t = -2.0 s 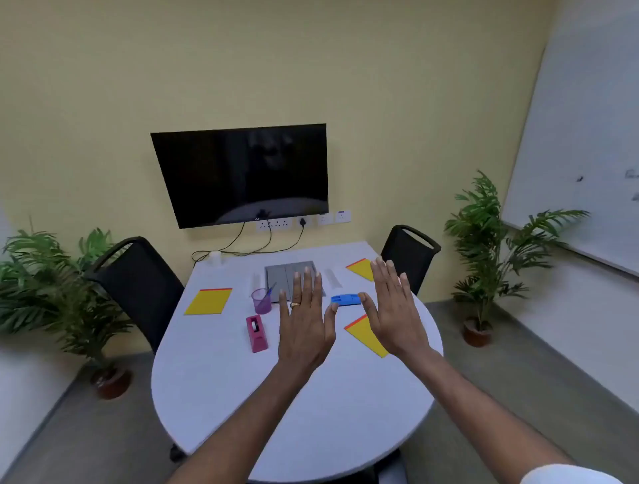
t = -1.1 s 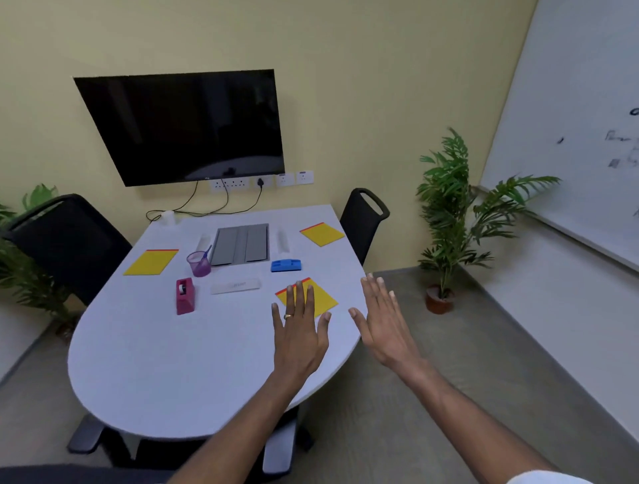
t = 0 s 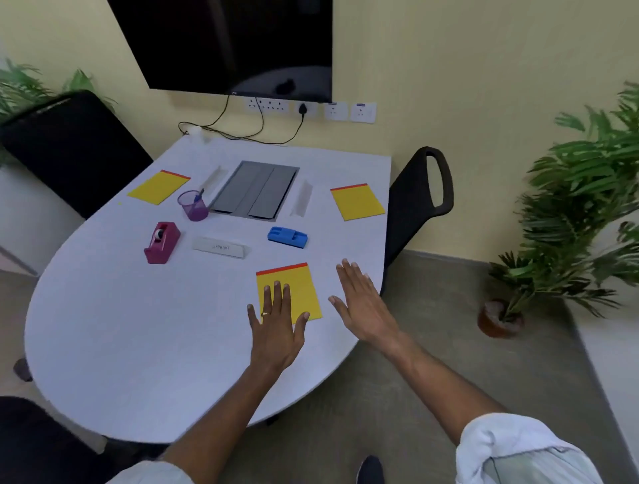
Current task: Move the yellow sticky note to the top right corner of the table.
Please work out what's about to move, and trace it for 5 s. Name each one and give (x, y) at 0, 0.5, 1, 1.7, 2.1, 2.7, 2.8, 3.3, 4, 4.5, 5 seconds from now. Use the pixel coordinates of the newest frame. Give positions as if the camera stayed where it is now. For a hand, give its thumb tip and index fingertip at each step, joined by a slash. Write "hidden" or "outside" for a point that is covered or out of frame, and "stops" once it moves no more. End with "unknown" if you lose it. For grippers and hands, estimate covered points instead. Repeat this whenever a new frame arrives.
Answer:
yellow notepad with red strip: (291, 287) (291, 287) (289, 295) (292, 301) (290, 292) (318, 251) (327, 236) (351, 192) (345, 152) (342, 156) (338, 156)
left hand: (305, 312)/(283, 286) (304, 299)/(279, 280) (283, 302)/(258, 291) (271, 305)/(268, 299) (271, 301)/(263, 296) (313, 264)/(304, 259) (324, 251)/(314, 248) (346, 200)/(341, 199) (346, 163)/(341, 164) (320, 158)/(315, 158) (321, 163)/(318, 163)
right hand: (333, 296)/(342, 265) (325, 286)/(327, 259) (307, 293)/(317, 275) (313, 291)/(314, 285) (315, 278)/(318, 275) (351, 234)/(346, 229) (359, 220)/(354, 215) (373, 172)/(367, 169) (365, 154)/(365, 154) (359, 152)/(361, 151) (350, 161)/(357, 154)

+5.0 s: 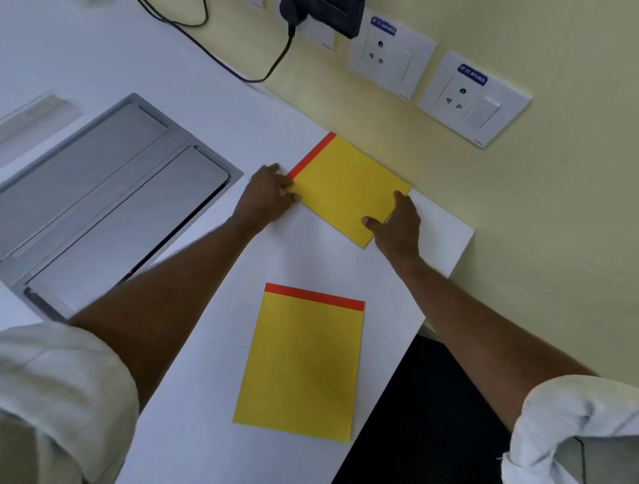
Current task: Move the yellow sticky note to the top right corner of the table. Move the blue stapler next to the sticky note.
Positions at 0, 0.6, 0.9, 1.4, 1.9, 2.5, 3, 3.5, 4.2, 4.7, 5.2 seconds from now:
yellow notepad with red strip: (303, 361) (303, 361) (303, 361) (303, 361) (309, 342) (298, 339) (299, 239) (349, 217) (348, 191) (347, 185) (352, 186)
left hand: (292, 193)/(291, 183) (322, 218)/(312, 189) (310, 248)/(303, 215) (265, 342)/(251, 293) (256, 412)/(234, 366) (226, 405)/(241, 387) (271, 320)/(270, 300) (279, 223)/(270, 212) (308, 211)/(294, 191) (295, 207)/(284, 182) (223, 262)/(208, 223)
right hand: (365, 218)/(394, 200) (352, 227)/(368, 203) (341, 246)/(356, 215) (302, 312)/(334, 277) (321, 394)/(351, 380) (340, 361)/(338, 342) (347, 290)/(350, 282) (403, 246)/(408, 235) (367, 229)/(386, 204) (359, 229)/(371, 207) (253, 255)/(273, 212)

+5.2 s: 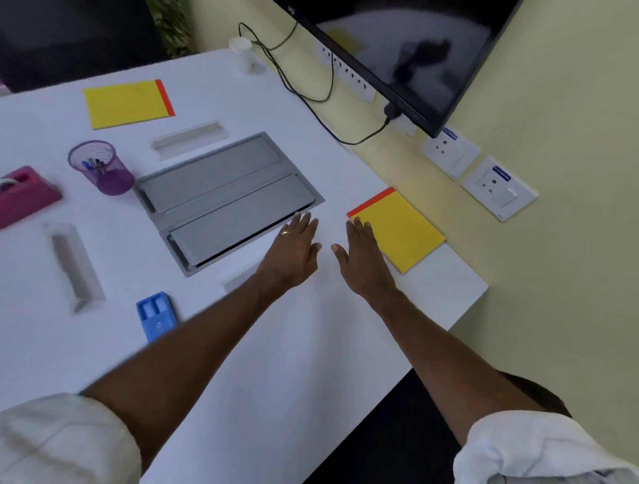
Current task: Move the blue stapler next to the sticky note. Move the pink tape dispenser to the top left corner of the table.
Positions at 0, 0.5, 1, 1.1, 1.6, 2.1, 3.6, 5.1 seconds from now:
blue stapler: (158, 315) (158, 315) (158, 315) (150, 332) (136, 323) (169, 277) (349, 180) (207, 232)
left hand: (317, 244)/(312, 218) (143, 321)/(132, 282) (122, 372)/(117, 327) (129, 373)/(125, 330) (111, 339)/(112, 309) (138, 271)/(139, 258) (335, 201)/(342, 195) outside
right hand: (336, 245)/(353, 223) (175, 318)/(200, 275) (136, 384)/(164, 331) (134, 386)/(165, 335) (135, 362)/(160, 320) (200, 303)/(204, 264) (362, 195)/(367, 175) outside

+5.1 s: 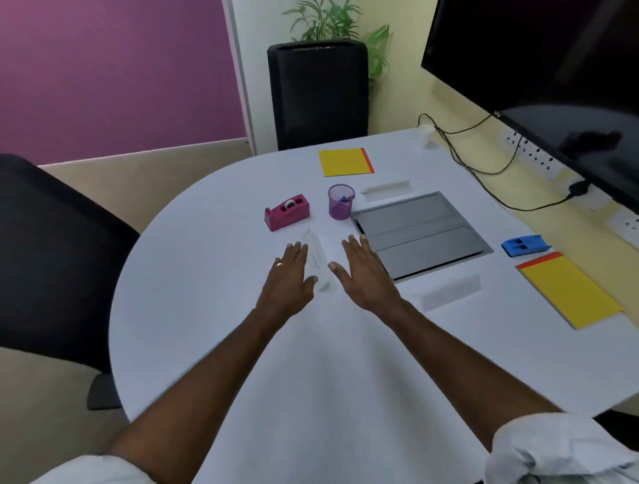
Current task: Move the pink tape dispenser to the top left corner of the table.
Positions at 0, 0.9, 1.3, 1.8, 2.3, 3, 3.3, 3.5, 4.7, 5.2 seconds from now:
left hand: (314, 274)/(301, 241) (86, 343)/(62, 309) outside outside outside outside outside outside (155, 90)/(173, 90) (213, 92)/(232, 90)
right hand: (331, 263)/(345, 241) (123, 319)/(145, 281) outside outside outside outside outside outside (167, 100)/(188, 111) (221, 101)/(237, 113)

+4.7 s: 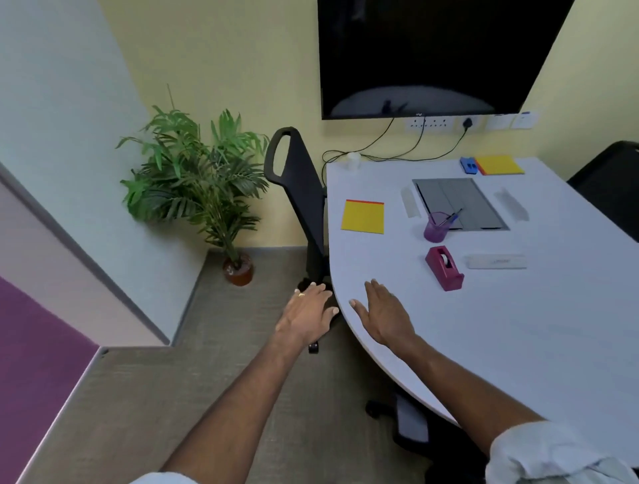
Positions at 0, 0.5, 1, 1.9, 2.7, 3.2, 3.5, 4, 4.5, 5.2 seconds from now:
pink tape dispenser: (444, 267) (444, 267) (444, 267) (447, 269) (413, 249) (393, 181) (408, 163) (429, 160) (436, 163) (440, 165)
left hand: (335, 306)/(330, 287) (336, 249)/(333, 232) (379, 248)/(384, 235) (436, 255)/(440, 244) (405, 236)/(408, 227) (394, 164)/(395, 166) (404, 149)/(407, 150) (424, 149)/(425, 148) (434, 152)/(434, 151) (438, 156)/(436, 157)
right hand: (354, 299)/(369, 282) (354, 247)/(376, 240) (410, 263)/(434, 263) (450, 274)/(465, 275) (414, 243)/(416, 250) (396, 177)/(390, 180) (421, 160)/(415, 158) (434, 163)/(437, 165) (445, 163)/(443, 164) (443, 168)/(450, 168)

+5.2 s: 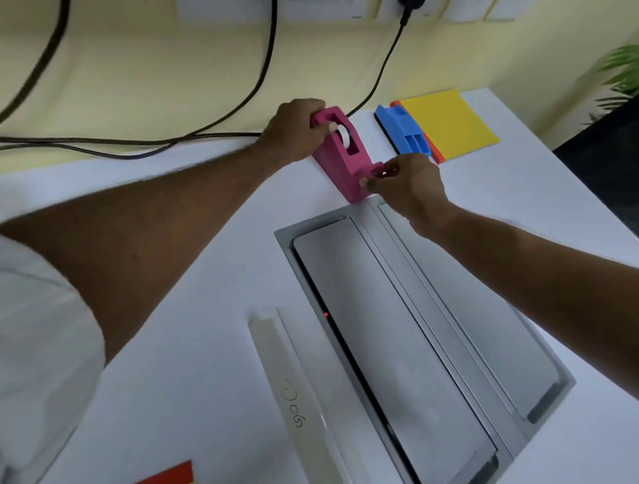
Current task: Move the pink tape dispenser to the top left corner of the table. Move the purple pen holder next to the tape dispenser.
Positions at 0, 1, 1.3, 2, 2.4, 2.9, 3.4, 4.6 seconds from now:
purple mesh pen holder: outside outside outside outside outside outside (503, 417) (294, 151)
left hand: (335, 125)/(327, 126) (343, 190)/(331, 131) (425, 303)/(404, 219) unknown
right hand: (364, 179)/(380, 172) (404, 207)/(429, 147) (586, 298)/(592, 202) unknown

